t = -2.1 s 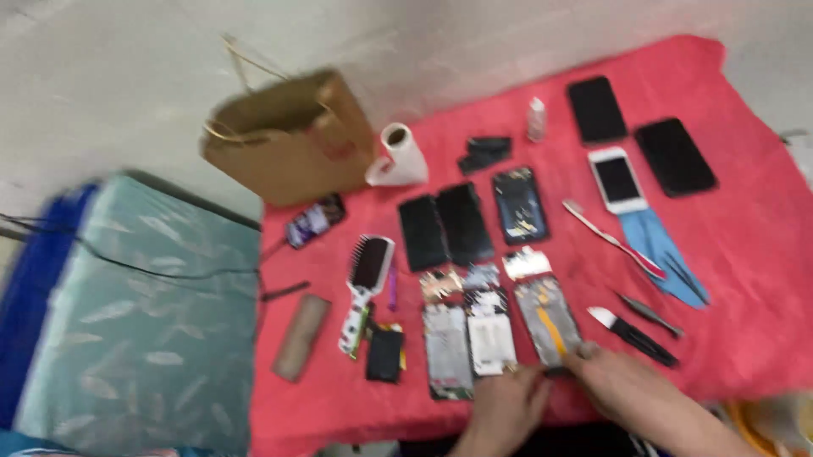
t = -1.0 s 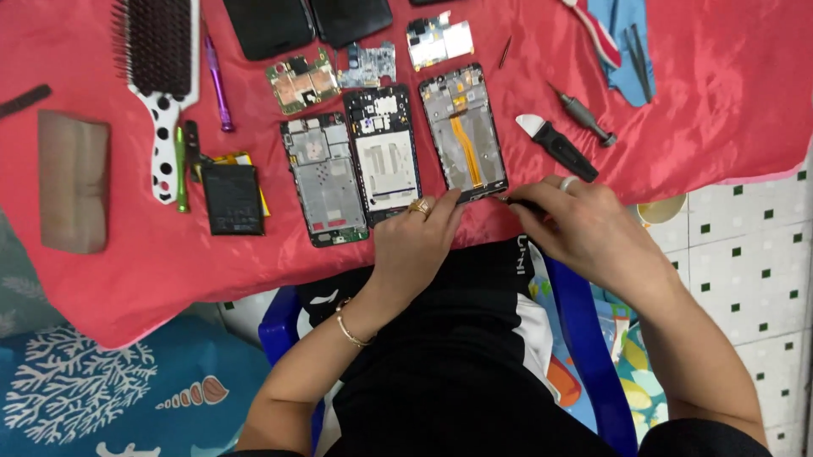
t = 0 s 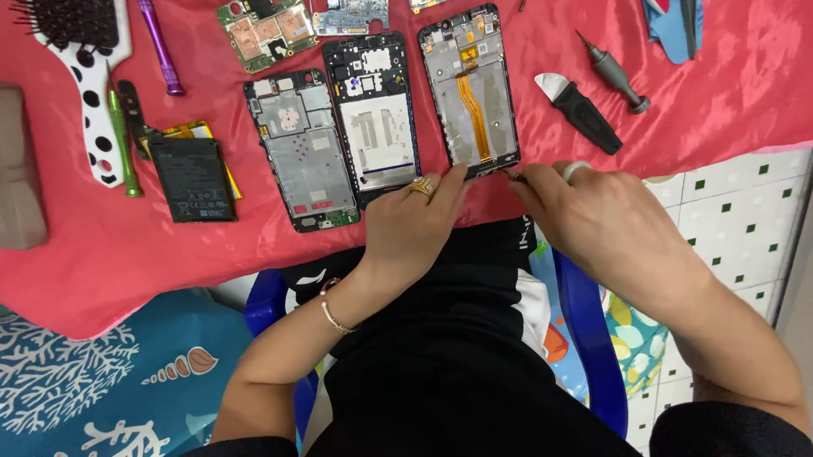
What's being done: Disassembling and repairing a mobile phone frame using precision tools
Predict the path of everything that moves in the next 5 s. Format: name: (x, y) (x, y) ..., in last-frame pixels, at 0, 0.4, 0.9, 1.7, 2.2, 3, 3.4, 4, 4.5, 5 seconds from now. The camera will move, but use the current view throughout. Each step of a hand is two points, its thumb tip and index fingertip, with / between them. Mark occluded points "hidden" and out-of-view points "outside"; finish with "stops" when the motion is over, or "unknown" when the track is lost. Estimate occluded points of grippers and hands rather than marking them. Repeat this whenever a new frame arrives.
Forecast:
black precision screwdriver: (521, 179) (520, 176) hidden hidden (534, 183) (532, 187) (536, 187) (540, 185) (551, 185) (583, 172)
left hand: (468, 179)/(460, 167) (465, 179)/(458, 167) (447, 161)/(457, 142) (461, 189)/(459, 176) (464, 190)/(460, 174) (460, 188)/(460, 175) (459, 189)/(460, 175) (459, 187)/(459, 174) (462, 186)/(459, 175) (469, 186)/(463, 174)
right hand: (521, 195)/(538, 187) (515, 196)/(536, 184) (574, 192)/(513, 160) (548, 188)/(524, 182) (525, 196)/(536, 185) (535, 200)/(520, 172) (525, 200)/(536, 179) (527, 199)/(530, 173) (556, 190)/(533, 176) (573, 178)/(569, 167)

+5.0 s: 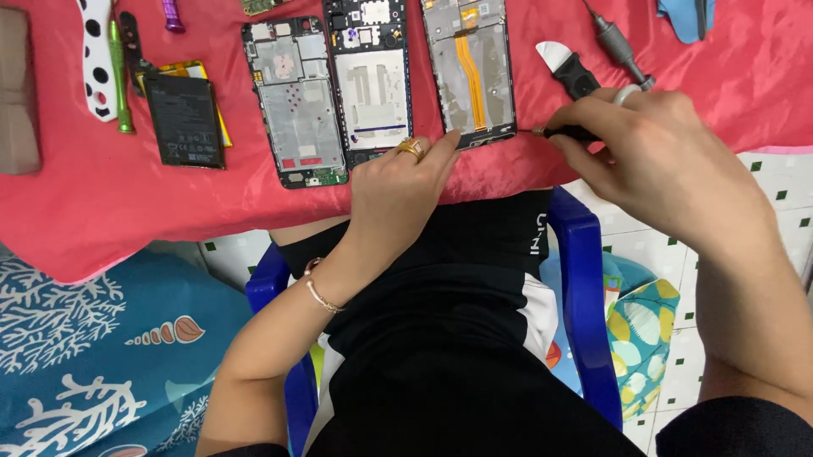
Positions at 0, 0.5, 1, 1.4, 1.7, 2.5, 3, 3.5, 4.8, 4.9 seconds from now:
black precision screwdriver: (569, 133) (565, 134) hidden hidden hidden hidden hidden hidden (550, 130) (552, 130)
right hand: (559, 139)/(556, 128) (556, 138)/(557, 132) (566, 133)/(577, 161) (591, 136)/(583, 154) (532, 149)/(551, 129) (567, 128)/(548, 136) (539, 140)/(567, 143) (566, 136)/(553, 135) (544, 148)/(551, 129) (538, 141)/(559, 135)

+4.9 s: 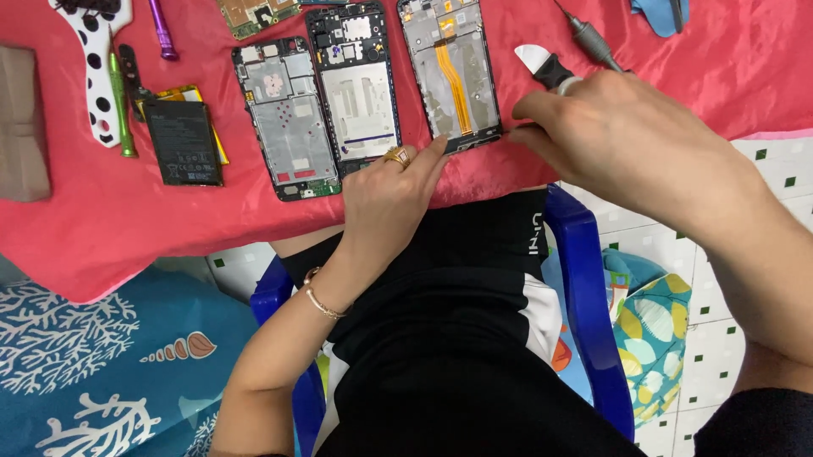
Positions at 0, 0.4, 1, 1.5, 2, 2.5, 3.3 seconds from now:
black precision screwdriver: (531, 128) (531, 131) (537, 129) (556, 67) (525, 80) stops
right hand: (517, 140)/(537, 132) (532, 132)/(531, 131) (536, 136)/(540, 125) (551, 69)/(560, 52) (512, 127)/(519, 122) stops

